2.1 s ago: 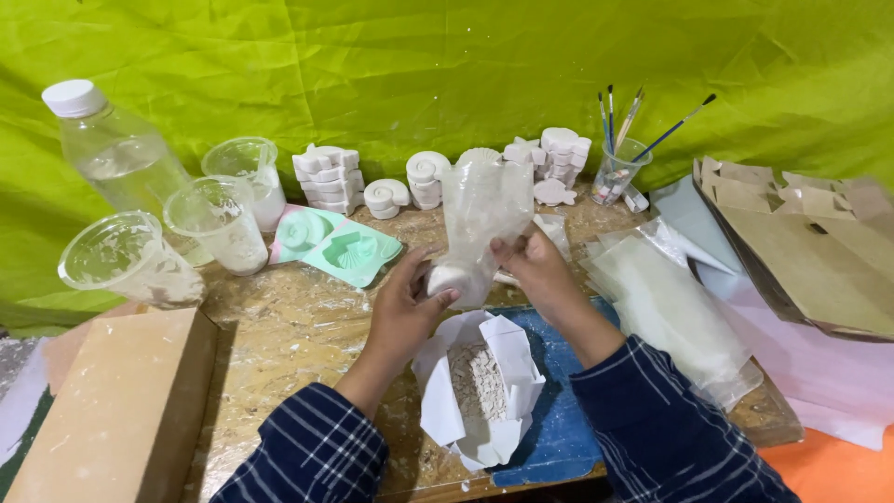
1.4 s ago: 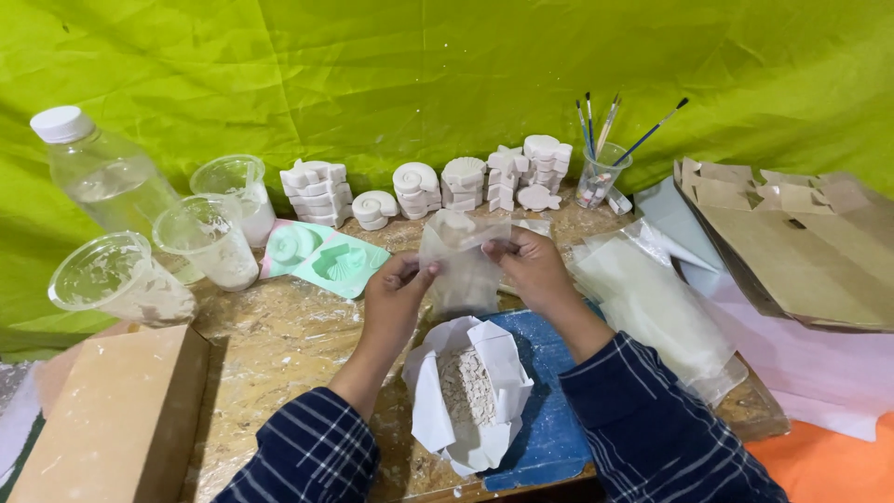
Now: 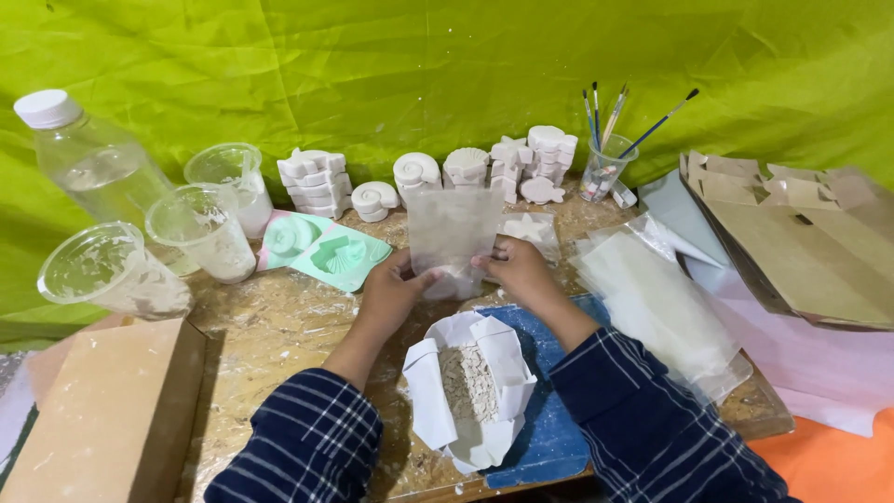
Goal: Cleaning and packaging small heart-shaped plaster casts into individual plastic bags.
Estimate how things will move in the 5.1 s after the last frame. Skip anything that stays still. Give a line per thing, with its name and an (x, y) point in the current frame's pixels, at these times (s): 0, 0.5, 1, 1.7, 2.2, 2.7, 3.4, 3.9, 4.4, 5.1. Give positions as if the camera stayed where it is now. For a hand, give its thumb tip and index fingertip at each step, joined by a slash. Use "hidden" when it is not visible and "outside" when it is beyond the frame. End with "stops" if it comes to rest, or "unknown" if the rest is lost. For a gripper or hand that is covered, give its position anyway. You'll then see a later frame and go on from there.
small translucent plastic bag: (453, 243) (459, 253) (457, 257) (438, 246) (446, 245) (443, 239) (451, 263) (452, 266) (453, 271) (448, 264)
left hand: (445, 273)/(435, 254) (442, 269)/(437, 256) (443, 269)/(439, 259) (424, 254)/(421, 248) (427, 259)/(423, 252) (423, 248)/(426, 246) (433, 263)/(408, 228) (428, 269)/(409, 230) (426, 256)/(426, 251) (418, 261)/(410, 243)
right hand: (471, 259)/(477, 247) (462, 264)/(478, 253) (453, 268)/(475, 260) (460, 263)/(474, 268) (456, 262)/(471, 275) (471, 243)/(473, 229) (476, 242)/(476, 229) (465, 263)/(460, 231) (474, 247)/(472, 245) (483, 249)/(482, 230)

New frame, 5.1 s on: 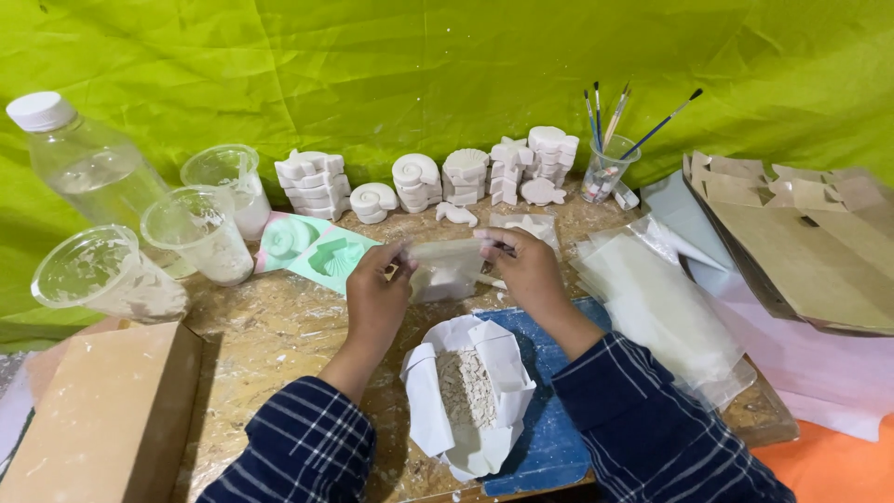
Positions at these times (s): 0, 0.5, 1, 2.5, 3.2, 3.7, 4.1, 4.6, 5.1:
small translucent plastic bag: (446, 270) (443, 274) (447, 273) (446, 258) (443, 245) stops
white spiral shell plaster cast: (444, 282) (444, 282) (449, 279) (443, 257) (442, 245) stops
white dolphin-shaped plaster cast: (309, 162) (309, 162) (309, 162) (309, 162) (309, 162) (303, 164) (318, 149) (445, 274) (415, 266)
small metal scraping tool: hidden hidden hidden hidden (454, 242) (454, 242) (454, 242) (454, 242) (502, 247)
left hand: (415, 266)/(407, 247) (440, 278)/(425, 256) (420, 265)/(419, 258) (403, 256)/(387, 241) (383, 256)/(390, 241) (391, 254)/(392, 240) (374, 244)/(364, 231) (432, 265)/(429, 256) (402, 258)/(404, 251)
right hand: (481, 253)/(481, 234) (482, 249)/(482, 243) (467, 262)/(466, 248) (448, 266)/(471, 240) (391, 196)/(406, 181) (310, 184)/(302, 150) (316, 160)/(336, 155) (470, 272)/(460, 272) (515, 268)/(508, 252)

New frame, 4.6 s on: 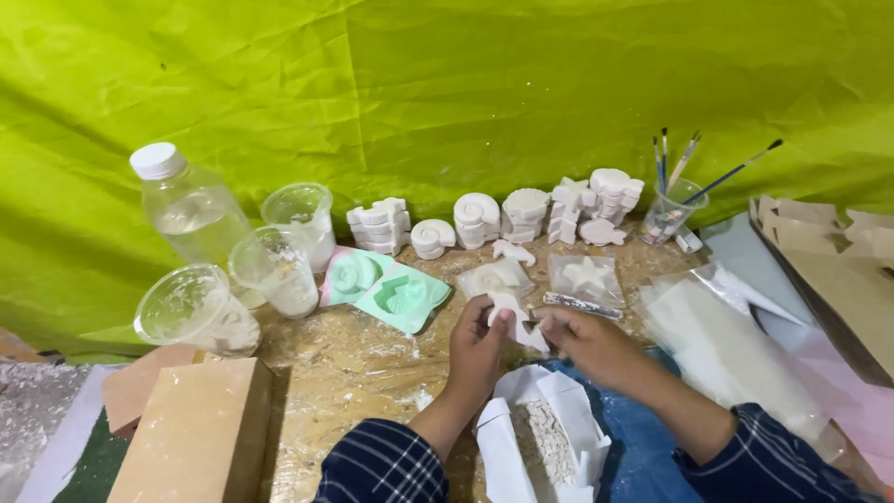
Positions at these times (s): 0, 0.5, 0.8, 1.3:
white dolphin-shaped plaster cast: (515, 320) (480, 307) (497, 297) (498, 310)
small metal scraping tool: (581, 306) (583, 301) (580, 301) (623, 293)
left hand: (502, 311)/(498, 300) (469, 300)/(468, 290) (486, 312)/(475, 283) (485, 313)/(490, 293)
right hand: (547, 324)/(532, 320) (580, 314)/(572, 296) (579, 312)/(576, 298) (599, 305)/(592, 276)

